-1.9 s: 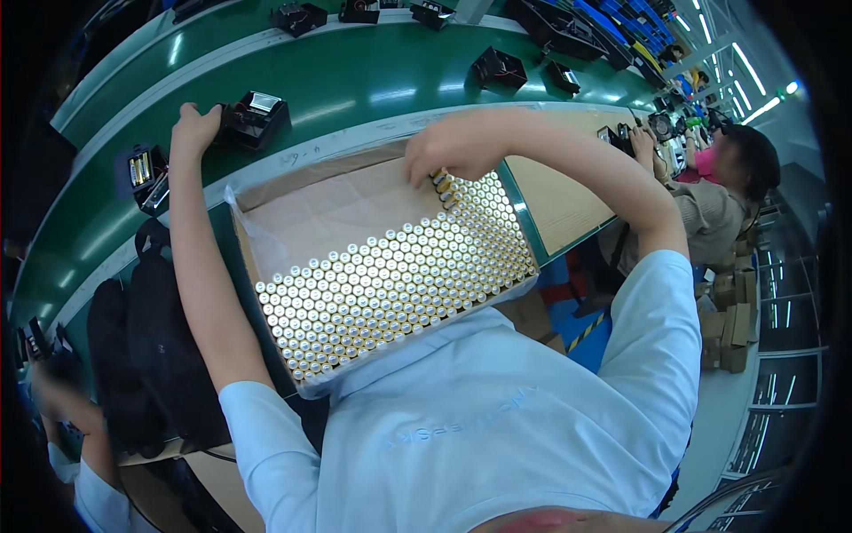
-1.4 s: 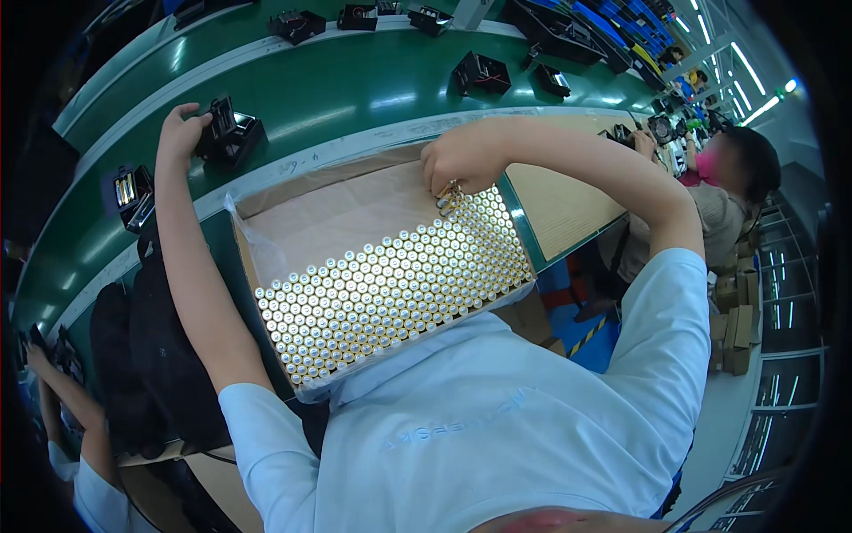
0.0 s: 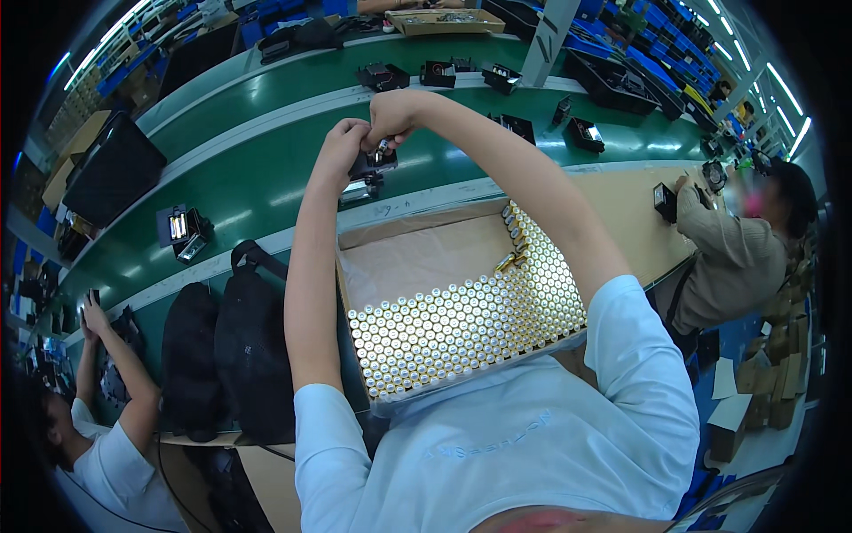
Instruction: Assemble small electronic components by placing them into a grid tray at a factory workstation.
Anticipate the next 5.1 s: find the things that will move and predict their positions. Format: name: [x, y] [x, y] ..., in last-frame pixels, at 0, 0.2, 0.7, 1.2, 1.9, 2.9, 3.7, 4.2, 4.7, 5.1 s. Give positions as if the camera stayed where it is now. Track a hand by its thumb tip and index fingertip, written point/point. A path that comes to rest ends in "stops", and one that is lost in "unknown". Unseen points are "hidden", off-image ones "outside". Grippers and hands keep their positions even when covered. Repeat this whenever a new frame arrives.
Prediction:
black plastic housing with battery compartment: [366, 171] [364, 165] [336, 163] [332, 168] [287, 174] [219, 211] [219, 211] [219, 211] [219, 211] [207, 216]
black plastic housing with battery compartment: [513, 129] [513, 129] [513, 129] [513, 129] [513, 129] [404, 155] [351, 155] [315, 145] [278, 163] [258, 170]
bunch of gold AA batteries: [382, 147] [362, 138] [331, 139] [330, 145] [284, 153] [212, 201] [212, 201] [212, 201] [212, 201] [200, 212]
gold AA battery: hidden hidden hidden hidden hidden hidden [260, 203] [260, 203] [199, 191] hidden
left hand: [366, 124]/[369, 127] [358, 124]/[357, 123] [332, 130]/[321, 126] [320, 123]/[326, 123] [271, 142]/[270, 137] [361, 164]/[361, 142] [345, 125]/[346, 126] [352, 140]/[341, 131] [338, 145]/[329, 138] [325, 148]/[314, 142]
right hand: [366, 151]/[387, 150] [368, 145]/[377, 142] [353, 149]/[345, 142] [336, 114]/[339, 107] [336, 115]/[333, 116] [512, 251]/[503, 247] [349, 139]/[351, 126] [255, 182]/[255, 175] [203, 201]/[198, 197] [188, 224]/[177, 218]

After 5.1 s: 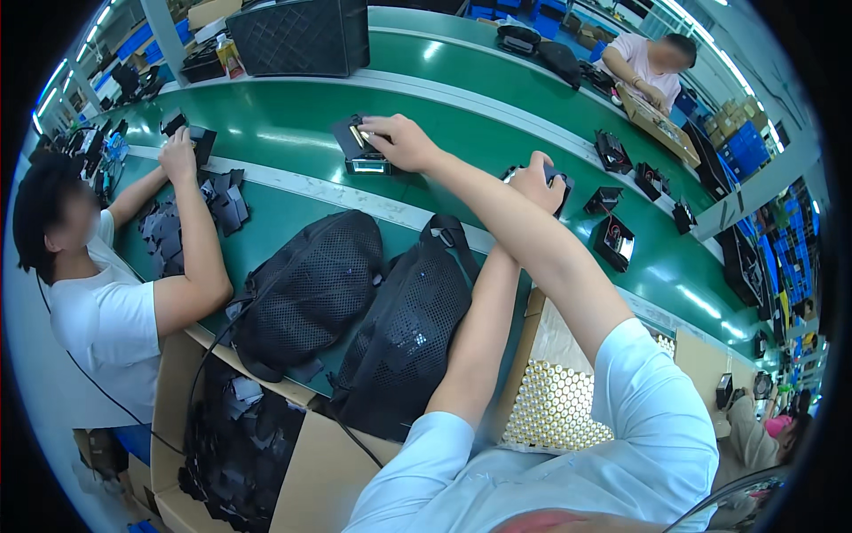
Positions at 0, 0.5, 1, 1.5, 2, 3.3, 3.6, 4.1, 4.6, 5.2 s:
black plastic housing with battery compartment: [363, 144] [342, 148] [338, 155] [385, 151] [349, 150] [337, 131] [337, 131] hidden hidden hidden
black plastic housing with battery compartment: [552, 184] [527, 159] [545, 167] [487, 175] [530, 160] [572, 145] [615, 170] [617, 208] [638, 247] [659, 269]
black plastic housing with battery compartment: [612, 240] [612, 240] [612, 240] [612, 240] [612, 240] [612, 240] [475, 192] [514, 195] [654, 301] [690, 319]
bunch of gold AA batteries: [359, 135] [337, 137] [343, 145] [393, 150] hidden [339, 133] hidden hidden hidden hidden
left hand: [553, 184]/[545, 170] [538, 170]/[528, 159] [554, 181]/[548, 166] [552, 179]/[543, 172] [541, 174]/[534, 160] [498, 150]/[482, 139] [490, 140]/[473, 132] [494, 134]/[484, 127] [533, 161]/[523, 149] [568, 183]/[563, 169]
right hand: [370, 145]/[360, 130] [347, 141]/[336, 126] [359, 143]/[373, 144] [385, 129]/[386, 129] [349, 139]/[348, 137] [497, 120]/[484, 94] [514, 190]/[522, 133] [571, 207]/[564, 186] [681, 318]/[685, 300] [646, 384]/[632, 377]

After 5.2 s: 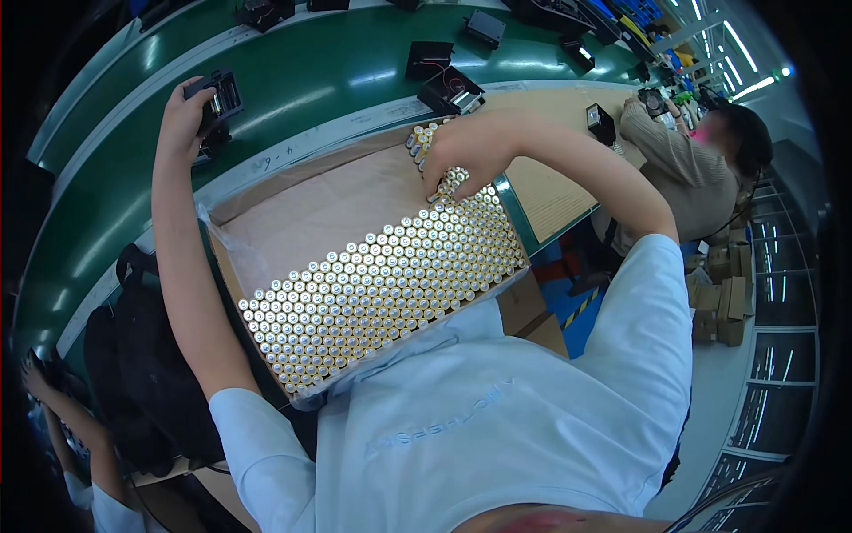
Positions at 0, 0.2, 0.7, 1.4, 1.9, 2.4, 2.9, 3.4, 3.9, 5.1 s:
black plastic housing with battery compartment: [217, 109] [217, 108] [217, 104] [207, 110] [195, 110] [190, 111] [192, 103] [174, 137] [119, 168] [98, 215]
black plastic housing with battery compartment: [483, 29] [483, 29] [483, 29] [483, 29] [483, 29] [483, 29] [483, 29] [483, 29] [483, 29] [208, 117]
bunch of gold AA batteries: [445, 189] [447, 194] [440, 198] [140, 110] [117, 125] [135, 113] [172, 87] [163, 114] hidden [69, 222]
left hand: [209, 89]/[206, 79] [210, 90]/[206, 79] [206, 91]/[202, 81] [222, 79]/[217, 71] [220, 80]/[203, 80] [230, 79]/[205, 79] [225, 97]/[197, 78] [181, 119]/[158, 102] [167, 113]/[147, 97] [203, 91]/[185, 104]
right hand: [461, 191]/[437, 194] [457, 198]/[437, 197] [440, 186]/[430, 190] [249, 74]/[254, 71] [240, 79]/[244, 81] [238, 90]/[242, 94] [218, 64]/[222, 63] [243, 75]/[230, 67] [373, 47]/[372, 46] [433, 137]/[416, 146]

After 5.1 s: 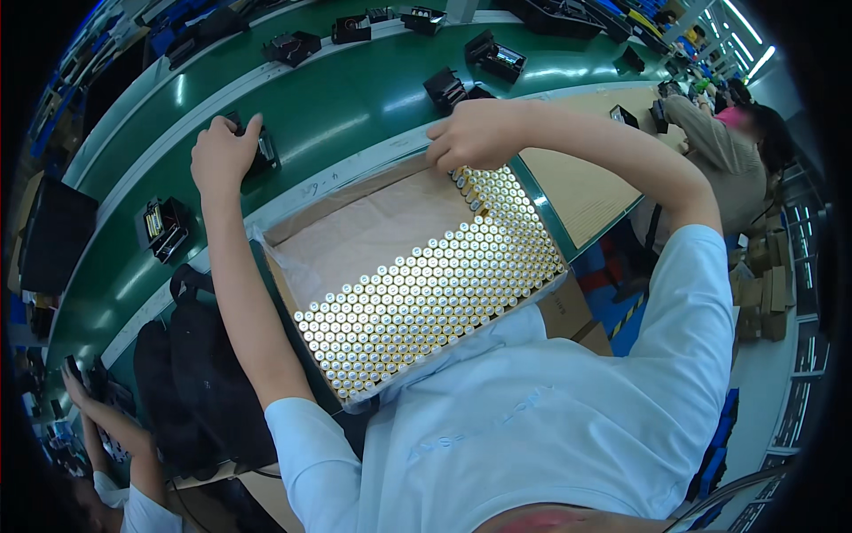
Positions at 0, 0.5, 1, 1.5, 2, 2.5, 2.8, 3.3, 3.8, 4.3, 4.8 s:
black plastic housing with battery compartment: [257, 147] [235, 160] [204, 162] [239, 150] [228, 147] [223, 158] [217, 157] [225, 151] [182, 219] stops
black plastic housing with battery compartment: [497, 57] [497, 57] [497, 57] [497, 57] [497, 57] [497, 57] [497, 57] [497, 57] [338, 103] [290, 158] [285, 156]
bunch of gold AA batteries: hidden [479, 170] [405, 119] [319, 74] [248, 118] [233, 129] [243, 124] [246, 129] [217, 158] [179, 204] [179, 204]
left hand: [247, 124]/[230, 135] [201, 160]/[178, 165] [172, 155]/[172, 156] [216, 118]/[227, 119] [240, 105]/[254, 105] [247, 117]/[229, 120] [262, 120]/[231, 113] [255, 132]/[224, 113] [248, 139]/[219, 120] [279, 134]/[282, 126] [270, 126]/[273, 120]
right hand: [467, 154]/[452, 163] [475, 159]/[464, 167] [474, 158]/[465, 160] [326, 79]/[322, 78] [242, 105]/[246, 100] [273, 123]/[268, 113] [247, 95]/[238, 87] [248, 115]/[249, 109] [337, 83]/[325, 67] [449, 149]/[423, 164] [497, 175]/[481, 187]

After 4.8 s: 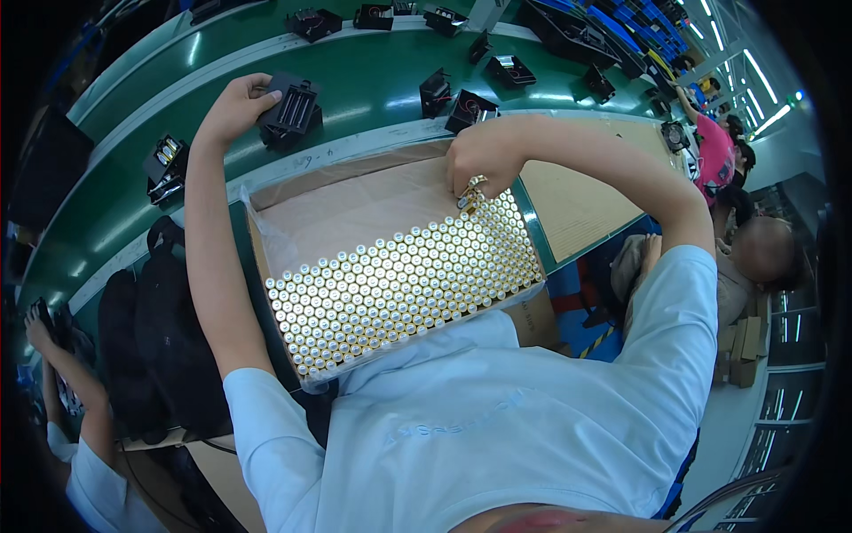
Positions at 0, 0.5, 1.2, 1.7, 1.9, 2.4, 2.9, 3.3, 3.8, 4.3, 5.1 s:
black plastic housing with battery compartment: [289, 112] [279, 103] [300, 104] [280, 107] [283, 89] [262, 100] [141, 174] stops
black plastic housing with battery compartment: [509, 71] [509, 71] [509, 71] [509, 71] [509, 71] [509, 71] [334, 77] [319, 93] [293, 98] [283, 103] [322, 84]
bunch of gold AA batteries: [470, 193] [426, 160] [303, 87] [282, 81] [284, 80] [268, 99] [204, 126] [204, 126] [204, 126] [204, 126] hidden
bunch of gold AA batteries: hidden hidden hidden hidden hidden hidden hidden [454, 206] [354, 124] [284, 92] [308, 79]
left hand: [275, 95]/[279, 89] [266, 94]/[258, 85] [279, 79]/[270, 77] [275, 80]/[255, 76] [289, 90]/[266, 72] [267, 97]/[248, 79] [279, 92]/[266, 67] [292, 92]/[290, 79] [286, 82]/[281, 72] [277, 74]/[267, 74] [299, 72]/[290, 69]
right hand: [487, 179]/[469, 189] [438, 153]/[428, 154] [289, 92]/[298, 96] [289, 80]/[281, 74] [282, 58]/[279, 50] [296, 71]/[302, 64] [353, 77]/[340, 66] [433, 188]/[426, 181] [358, 136]/[349, 128] [340, 126]/[319, 108] [304, 85]/[320, 101]

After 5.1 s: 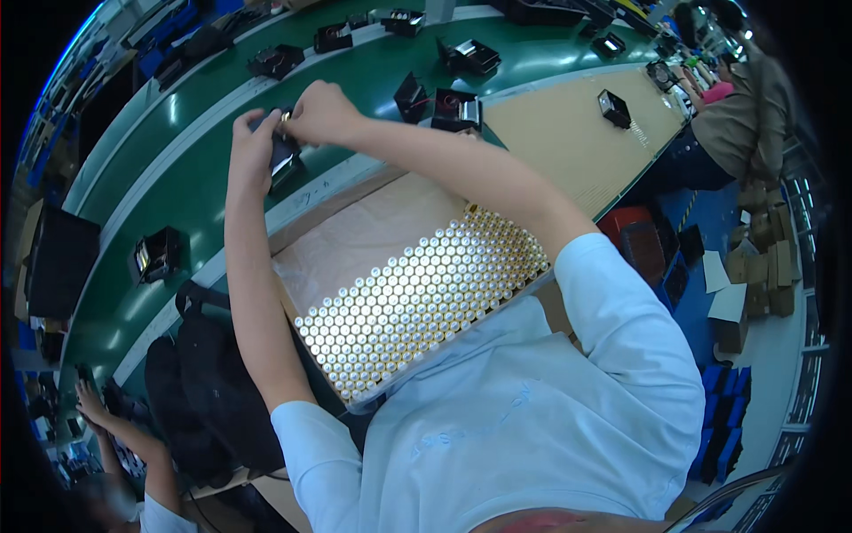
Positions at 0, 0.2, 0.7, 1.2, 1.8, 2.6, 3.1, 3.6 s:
black plastic housing with battery compartment: [282, 149] [278, 148] [280, 148] [278, 148] [261, 157] [263, 153] [259, 156] [235, 175]
black plastic housing with battery compartment: [470, 57] [470, 57] [470, 57] [470, 57] [470, 57] [470, 57] [470, 57] [345, 92]
bunch of gold AA batteries: hidden hidden hidden [472, 196] [279, 131] [284, 141] [279, 135] hidden
left hand: [275, 114]/[266, 112] [269, 119]/[258, 120] [268, 124]/[254, 119] [270, 126]/[256, 120] [283, 123]/[258, 114] [283, 133]/[258, 120] [269, 132]/[252, 119] [233, 146]/[211, 138]
right hand: [284, 126]/[304, 136] [275, 138]/[291, 144] [465, 180]/[445, 190] [485, 187]/[467, 194] [315, 133]/[307, 126] [429, 127]/[417, 129] [267, 115]/[274, 112] [295, 113]/[290, 89]

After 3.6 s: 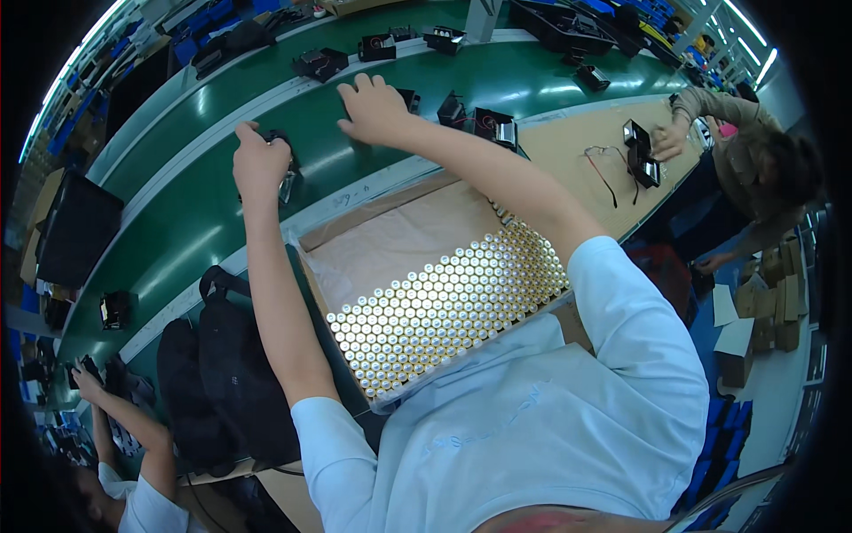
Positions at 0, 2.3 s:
black plastic housing with battery compartment: [282, 167] [202, 231]
black plastic housing with battery compartment: [402, 101] [342, 145]
left hand: [275, 141]/[253, 130] [323, 116]/[320, 120]
right hand: [338, 117]/[336, 93] [333, 141]/[347, 147]

